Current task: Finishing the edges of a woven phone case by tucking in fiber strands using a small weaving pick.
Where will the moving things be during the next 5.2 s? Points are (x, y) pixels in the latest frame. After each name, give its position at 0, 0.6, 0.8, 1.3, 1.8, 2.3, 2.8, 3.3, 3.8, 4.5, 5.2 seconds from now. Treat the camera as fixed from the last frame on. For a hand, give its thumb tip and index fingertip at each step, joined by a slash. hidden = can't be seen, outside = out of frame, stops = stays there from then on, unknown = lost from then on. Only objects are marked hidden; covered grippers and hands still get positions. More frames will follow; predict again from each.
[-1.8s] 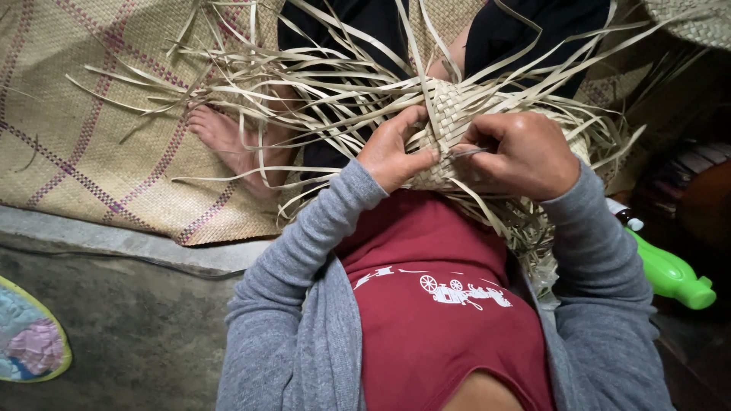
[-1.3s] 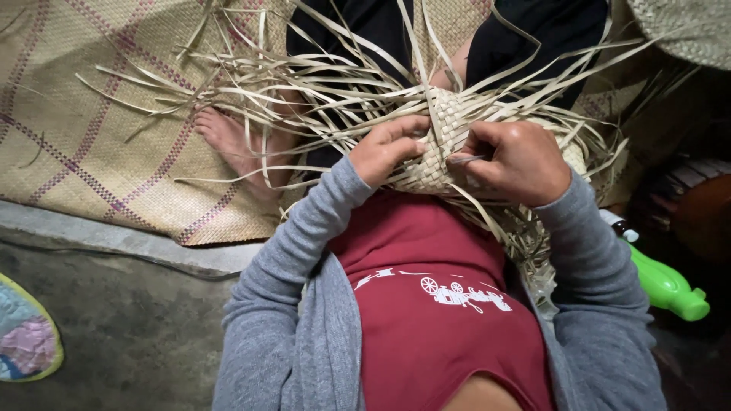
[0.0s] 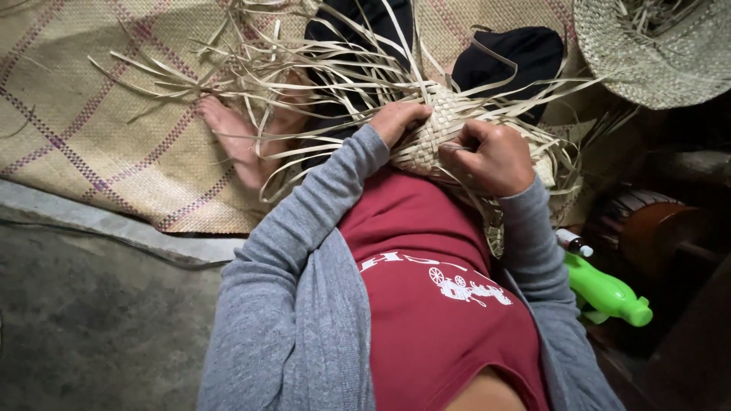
woven straw phone case: (474, 137) (477, 135) (480, 132) (479, 134) (475, 136) (474, 134) (482, 136) (481, 139) (487, 143) (499, 142) (494, 145)
small metal weaving pick: (457, 146) (460, 149) (463, 155) (445, 196) (473, 125) (473, 125) (478, 192) (514, 196) (492, 184) (461, 167) (457, 171)
left hand: (439, 112)/(434, 122) (439, 82)/(426, 117) (436, 82)/(426, 116) (425, 87)/(422, 116) (428, 106)/(433, 112) (418, 125)/(429, 123) (432, 141)/(423, 142) (426, 139)/(432, 141) (417, 139)/(423, 144) (432, 170)/(427, 152) (423, 162)/(420, 161)
right hand: (447, 155)/(457, 150) (451, 150)/(458, 146) (455, 163)/(464, 155) (449, 184)/(455, 178) (472, 117)/(472, 117) (475, 118)/(471, 115) (485, 179)/(475, 178) (518, 177)/(526, 184) (576, 212)/(613, 174) (471, 187)/(467, 175) (468, 188)/(462, 179)

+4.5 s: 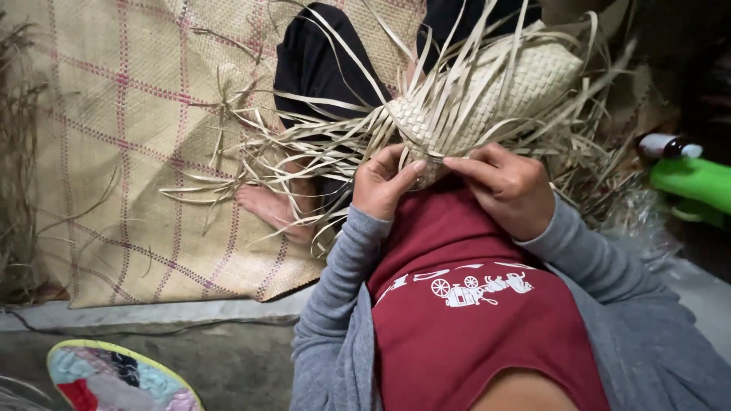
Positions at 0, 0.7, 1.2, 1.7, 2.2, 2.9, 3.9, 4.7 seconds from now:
woven straw phone case: (480, 100) (481, 104) (482, 105) (482, 104) (480, 103) (488, 107) (499, 117) (500, 104)
left hand: (425, 166)/(417, 147) (415, 161)/(415, 159) (409, 157)/(416, 159) (414, 158)/(422, 157) (412, 159)/(422, 157) (408, 161)/(412, 150) outside (343, 229)/(336, 218)
right hand: (464, 171)/(447, 165) (464, 171)/(449, 168) (458, 170)/(446, 168) (464, 177)/(448, 168) (460, 172)/(443, 169) (451, 174)/(455, 169) (452, 181)/(452, 174) (446, 173)/(451, 167)

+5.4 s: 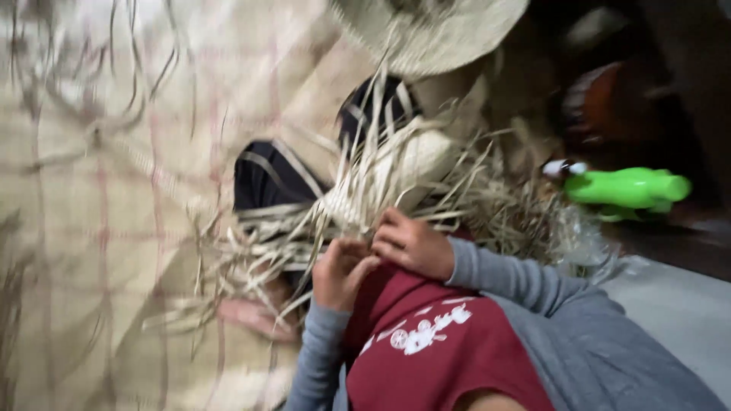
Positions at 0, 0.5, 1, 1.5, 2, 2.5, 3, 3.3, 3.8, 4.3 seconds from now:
woven straw phone case: (386, 177) (391, 189) (388, 189) (387, 190) (391, 189) (395, 188) (394, 191) (396, 192) (386, 190) (379, 189)
left hand: (381, 261)/(366, 249) (354, 256)/(350, 251) (354, 253)/(352, 247) (348, 243)/(344, 243) (360, 254)/(349, 242) (366, 249)/(366, 246) (368, 258)/(365, 255) (371, 260)/(368, 257) (338, 258)/(353, 252) (366, 264)/(359, 244)
right hand: (373, 247)/(377, 246) (373, 251)/(373, 244) (376, 248)/(377, 246) (374, 251)/(374, 252) (377, 250)/(375, 251) (379, 250)/(378, 250) (396, 262)/(380, 258) (406, 267)/(385, 259) (409, 259)/(385, 253) (381, 255)/(366, 246)

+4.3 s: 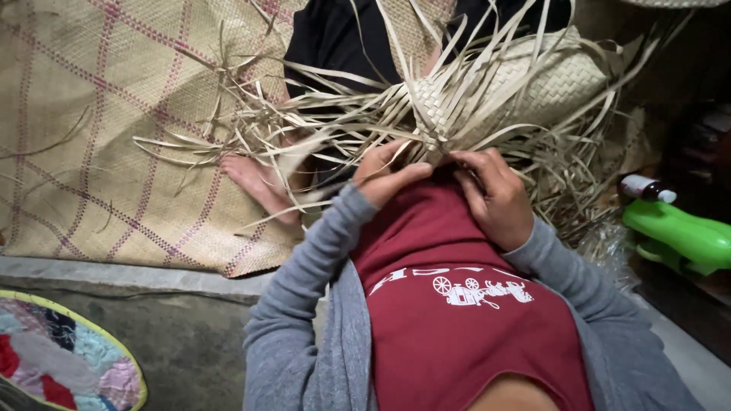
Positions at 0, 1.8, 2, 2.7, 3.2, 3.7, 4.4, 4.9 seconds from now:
woven straw phone case: (503, 94) (488, 93) (490, 99) stops
small metal weaving pick: hidden hidden hidden hidden (472, 183) (482, 193) (485, 194) (464, 186)
left hand: (434, 173)/(432, 148) (422, 129)/(414, 130) (430, 139)/(418, 138) (422, 137)/(416, 133) (420, 135)/(417, 131) (421, 136)/(418, 130) (422, 134)/(413, 123) (413, 131)/(412, 128)
right hand: (456, 171)/(451, 153) outside (490, 219)/(490, 209) (434, 159)/(448, 156) (459, 183)/(469, 183) (471, 194)/(477, 195) (474, 194)/(481, 194) (450, 170)/(445, 163)

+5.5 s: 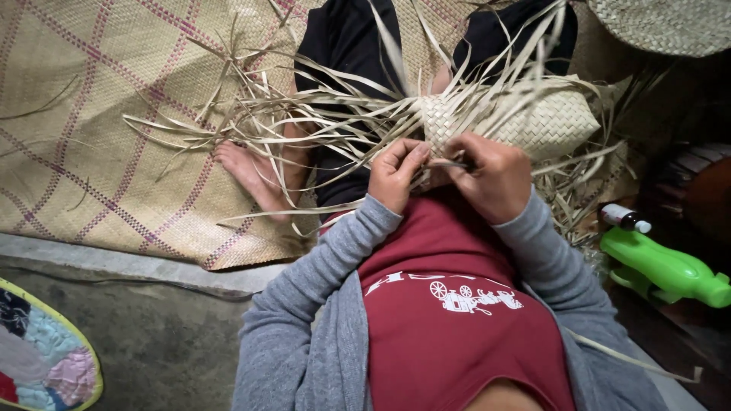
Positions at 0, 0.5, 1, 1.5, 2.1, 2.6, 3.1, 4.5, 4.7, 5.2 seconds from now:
woven straw phone case: (503, 126) (500, 124) (498, 127) (507, 126) (509, 120) (506, 125) (504, 123) (506, 122) (509, 120) (455, 125)
small metal weaving pick: (445, 164) (547, 175) hidden hidden (459, 169) (460, 170) (456, 166) (456, 165) hidden hidden
left hand: (423, 148)/(429, 151) (425, 147)/(429, 150) (439, 156)/(432, 159) (437, 183)/(432, 143) (436, 163)/(431, 142) (441, 162)/(435, 145) (443, 163)/(437, 154) (429, 170)/(435, 158) (432, 168)/(431, 154) (390, 164)/(391, 159)
right hand: (443, 160)/(448, 154) (520, 148)/(530, 138) (661, 175)/(693, 177) (579, 220)/(579, 204) (477, 189)/(466, 175) (485, 187)/(467, 179) (471, 178)/(458, 173) (476, 184)/(459, 177) (483, 185)/(461, 169) (452, 205)/(435, 177)

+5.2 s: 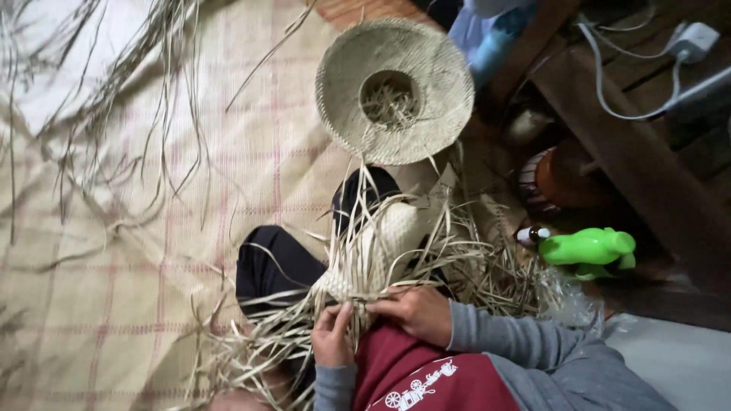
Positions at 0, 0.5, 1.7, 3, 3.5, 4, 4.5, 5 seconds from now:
woven straw phone case: (368, 258) (374, 255) (385, 239) (386, 239) (390, 236) stops
left hand: (347, 311)/(347, 307) (343, 307)/(346, 304) (353, 292)/(362, 297) (360, 294)/(367, 302) (370, 299)/(374, 301) (361, 300)/(370, 299) (368, 301)/(376, 303) (381, 304)/(377, 296)
right hand: (400, 315)/(371, 305) (398, 310)/(372, 305) (401, 302)/(377, 296) (396, 298)/(383, 301) (401, 295)/(388, 297) (396, 296)/(392, 295) stops

